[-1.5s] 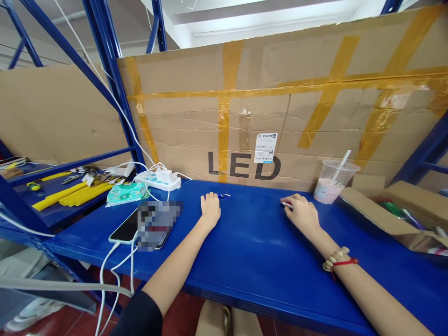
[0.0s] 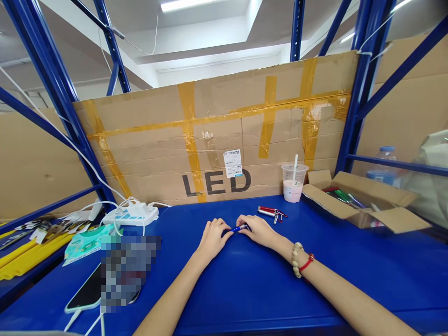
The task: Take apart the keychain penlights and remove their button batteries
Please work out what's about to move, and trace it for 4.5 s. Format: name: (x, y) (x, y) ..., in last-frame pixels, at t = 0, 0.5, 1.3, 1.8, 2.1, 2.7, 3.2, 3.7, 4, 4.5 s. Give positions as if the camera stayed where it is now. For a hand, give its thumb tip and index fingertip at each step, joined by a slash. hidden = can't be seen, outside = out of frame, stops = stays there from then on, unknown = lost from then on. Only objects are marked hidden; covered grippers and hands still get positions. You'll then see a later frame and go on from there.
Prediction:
blue keychain penlight: (236, 229) (234, 229) (240, 225) (238, 231) (238, 231) hidden hidden (227, 225) stops
left hand: (233, 231)/(232, 231) (233, 228)/(231, 229) (222, 217)/(226, 219) (225, 222)/(230, 223) (225, 220)/(229, 224) (224, 219)/(229, 223) (221, 216)/(226, 221) (212, 212)/(220, 217) (210, 213)/(218, 219) (208, 212)/(218, 218)
right hand: (240, 230)/(238, 227) (236, 230)/(232, 230) (236, 226)/(241, 229) (236, 233)/(240, 234) (237, 233)/(242, 233) (236, 229)/(244, 231) (237, 228)/(240, 228) (226, 227)/(229, 228) (223, 231)/(225, 230) (223, 230)/(225, 231)

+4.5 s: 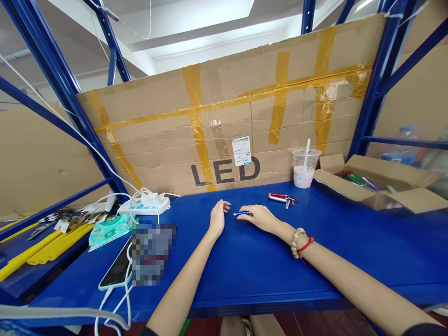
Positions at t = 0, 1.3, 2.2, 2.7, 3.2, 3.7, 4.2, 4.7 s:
blue keychain penlight: (243, 214) (276, 195) (243, 213) (242, 221) (238, 219) (231, 223) (231, 222) (234, 219)
red keychain penlight: (279, 195) (274, 195) (249, 205) (238, 212) (230, 213) (226, 208) (231, 205) (235, 208)
silver keychain penlight: (278, 199) (275, 199) (243, 209) (241, 216) (234, 217) (224, 212) (228, 212) (234, 212)
left hand: (220, 200)/(230, 205) (222, 201)/(230, 205) (236, 209)/(238, 210) (239, 215)/(241, 209) (235, 215)/(237, 212) (222, 213)/(222, 209) (224, 214)/(227, 210) (232, 212)/(236, 205)
right hand: (237, 216)/(238, 217) (282, 198)/(278, 194) (245, 216)/(237, 207) (244, 223)/(244, 217) (242, 223)/(240, 219) stops

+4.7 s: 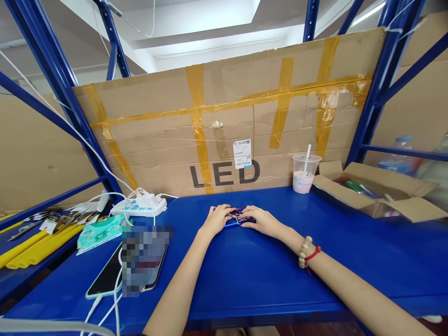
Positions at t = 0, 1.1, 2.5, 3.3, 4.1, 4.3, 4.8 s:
blue keychain penlight: (233, 224) (238, 215) (236, 215) (243, 217) (239, 219) stops
red keychain penlight: (235, 212) (204, 211) stops
silver keychain penlight: (234, 217) (209, 215) stops
left hand: (231, 216)/(235, 209) (241, 218)/(239, 219) (231, 210)/(233, 217) (234, 210)/(235, 218) (234, 214)/(236, 221) (235, 214)/(236, 221) (235, 213)/(231, 223)
right hand: (242, 226)/(239, 221) (243, 211)/(238, 211) (239, 220)/(233, 207) (240, 218)/(234, 207) (239, 223)/(239, 221) (239, 222)/(240, 221) (239, 223)/(236, 218)

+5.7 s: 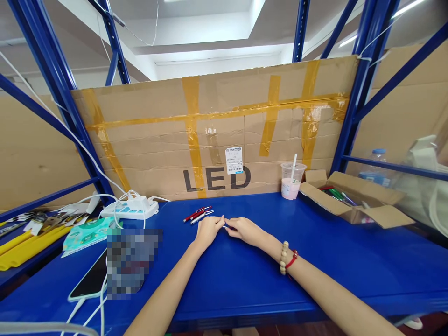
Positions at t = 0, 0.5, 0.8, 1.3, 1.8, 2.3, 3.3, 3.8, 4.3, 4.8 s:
blue keychain penlight: (227, 225) (228, 219) (225, 215) (228, 222) (224, 217) (230, 215) (229, 222) (231, 225) (231, 222) hidden
blue penlight end cap with clip: hidden hidden hidden (235, 206) (257, 208) (261, 210) (261, 210) hidden hidden hidden
left hand: (224, 216)/(215, 229) (224, 212)/(220, 226) (230, 215)/(224, 220) (232, 222)/(235, 220) (229, 217)/(228, 212) (228, 217)/(230, 214) (230, 224)/(233, 223) (228, 226)/(232, 223) (223, 229)/(229, 223) (225, 230)/(227, 223)
right hand: (225, 229)/(226, 229) (226, 222)/(227, 225) (230, 216)/(227, 213) (235, 209)/(232, 207) (253, 207)/(254, 206) (229, 209)/(230, 212) (236, 220)/(238, 222) (234, 223)/(236, 225) (232, 223)/(233, 224) (228, 225)/(235, 223)

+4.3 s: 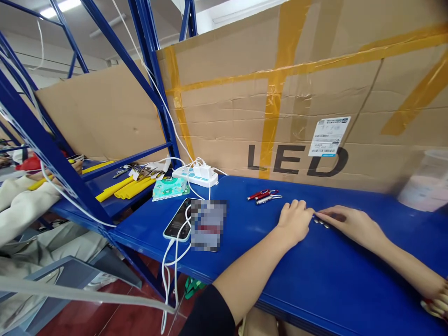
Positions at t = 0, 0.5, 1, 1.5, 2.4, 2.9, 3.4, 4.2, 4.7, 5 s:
blue keychain penlight: (314, 215) hidden hidden hidden hidden (316, 207) (322, 210) (325, 200) (377, 198) (364, 211)
silver keychain penlight: (264, 200) (264, 200) (264, 200) (264, 200) (264, 200) (264, 200) (264, 200) (264, 200) (269, 197) (273, 196)
left hand: (303, 219)/(310, 214) (306, 222)/(308, 213) (307, 223)/(308, 214) (306, 224)/(307, 214) (305, 220)/(304, 210) (313, 211)/(309, 208) (320, 213)/(315, 210) (335, 203)/(332, 199) (289, 193)/(286, 194) (279, 198)/(275, 196)
right hand: (318, 217)/(317, 217) (315, 217)/(315, 216) (318, 217)/(320, 214) (321, 218)/(323, 215) (320, 216)/(322, 214) (321, 214)/(321, 214) (324, 210)/(324, 213) (331, 209)/(322, 203) (380, 207)/(378, 204) (374, 220)/(372, 216)

